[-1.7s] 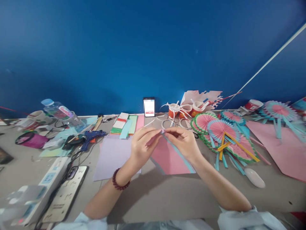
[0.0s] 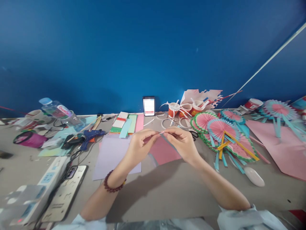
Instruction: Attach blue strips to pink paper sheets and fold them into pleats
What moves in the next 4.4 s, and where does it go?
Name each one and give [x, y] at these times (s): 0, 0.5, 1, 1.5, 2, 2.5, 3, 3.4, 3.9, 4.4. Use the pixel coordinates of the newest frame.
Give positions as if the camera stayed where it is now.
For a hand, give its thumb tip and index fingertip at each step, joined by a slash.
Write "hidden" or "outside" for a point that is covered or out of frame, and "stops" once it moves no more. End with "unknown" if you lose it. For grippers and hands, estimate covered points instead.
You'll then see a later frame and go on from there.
pink paper sheet with blue edge strips: [164, 149] [164, 150] [162, 155] [165, 152] [161, 151] [164, 153] [161, 154] [163, 154] stops
left hand: [159, 136]/[162, 138] [158, 136]/[160, 140] [158, 137]/[161, 142] [158, 137]/[161, 141] [158, 137]/[160, 141] [158, 139]/[161, 144] [157, 139]/[159, 144] [156, 138]/[158, 143] [155, 137]/[156, 142] [158, 140]/[159, 144]

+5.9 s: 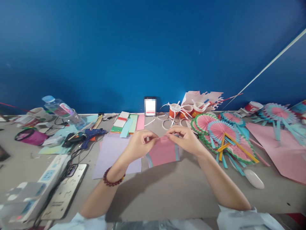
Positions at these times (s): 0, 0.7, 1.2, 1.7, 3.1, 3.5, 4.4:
left hand: [158, 139]/[159, 143] [157, 135]/[158, 138] [159, 136]/[160, 141] [161, 135]/[160, 136] [153, 130]/[152, 127] [151, 137]/[152, 136] [152, 143]/[156, 141]
right hand: [167, 135]/[166, 137] [169, 134]/[168, 136] [169, 135]/[168, 137] [170, 135]/[168, 139] [175, 131]/[172, 129] [168, 134]/[167, 134] [170, 138]/[166, 139]

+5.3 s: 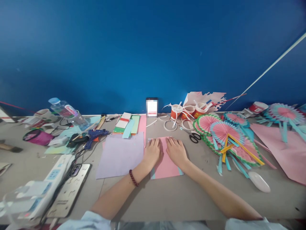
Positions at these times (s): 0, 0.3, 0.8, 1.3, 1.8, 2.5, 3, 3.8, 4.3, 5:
left hand: [159, 148]/[161, 140] [161, 149]/[162, 140] [157, 146]/[160, 141] [157, 146]/[161, 141] [157, 148]/[160, 141] [160, 148]/[160, 140] [161, 149]/[161, 140] [154, 146]/[159, 140] [149, 140]/[154, 140] [150, 138]/[155, 141]
right hand: [169, 146]/[166, 139] [169, 146]/[166, 139] [167, 143]/[165, 139] [168, 145]/[164, 139] [168, 144]/[164, 139] [165, 147]/[163, 140] [165, 147]/[163, 139] [171, 140]/[167, 137] stops

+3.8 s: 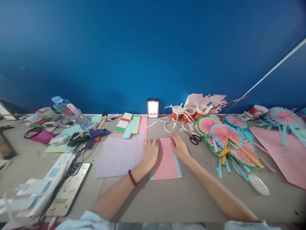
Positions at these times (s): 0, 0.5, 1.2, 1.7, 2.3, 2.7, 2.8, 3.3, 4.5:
pink paper sheet with blue edge strips: [164, 158] [164, 158] [160, 159] [166, 132] [160, 131] stops
left hand: [155, 146]/[159, 140] [150, 140]/[154, 140] [151, 138]/[156, 141] [155, 142]/[162, 140] [157, 143]/[158, 145] [157, 143]/[160, 145] [157, 143]/[160, 146] [160, 145]/[163, 144] [163, 146]/[164, 146]
right hand: [172, 141]/[168, 137] [171, 138]/[169, 138] [171, 139]/[170, 141] [183, 136]/[180, 135] [172, 141]/[170, 142] [173, 141]/[172, 143] stops

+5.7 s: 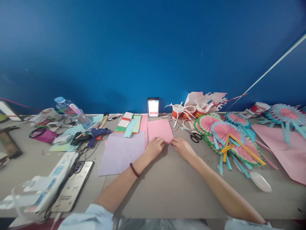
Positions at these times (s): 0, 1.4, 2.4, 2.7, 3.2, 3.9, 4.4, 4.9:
left hand: [165, 144]/[165, 144] [159, 141]/[158, 143] [153, 142]/[154, 144] [153, 143]/[154, 144] [151, 142]/[153, 143] [154, 146]/[157, 148] [156, 151]/[158, 144] [158, 152]/[158, 146]
right hand: [173, 144]/[169, 145] [176, 150]/[168, 143] stops

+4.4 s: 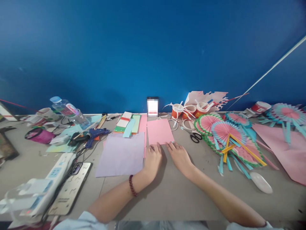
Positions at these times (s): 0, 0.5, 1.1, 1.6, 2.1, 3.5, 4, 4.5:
left hand: [155, 152]/[157, 144] [157, 153]/[157, 147] [161, 153]/[160, 144] [161, 154]/[160, 144] [159, 152]/[159, 145] [157, 153]/[157, 151] [154, 152]/[155, 151] [153, 149]/[154, 150]

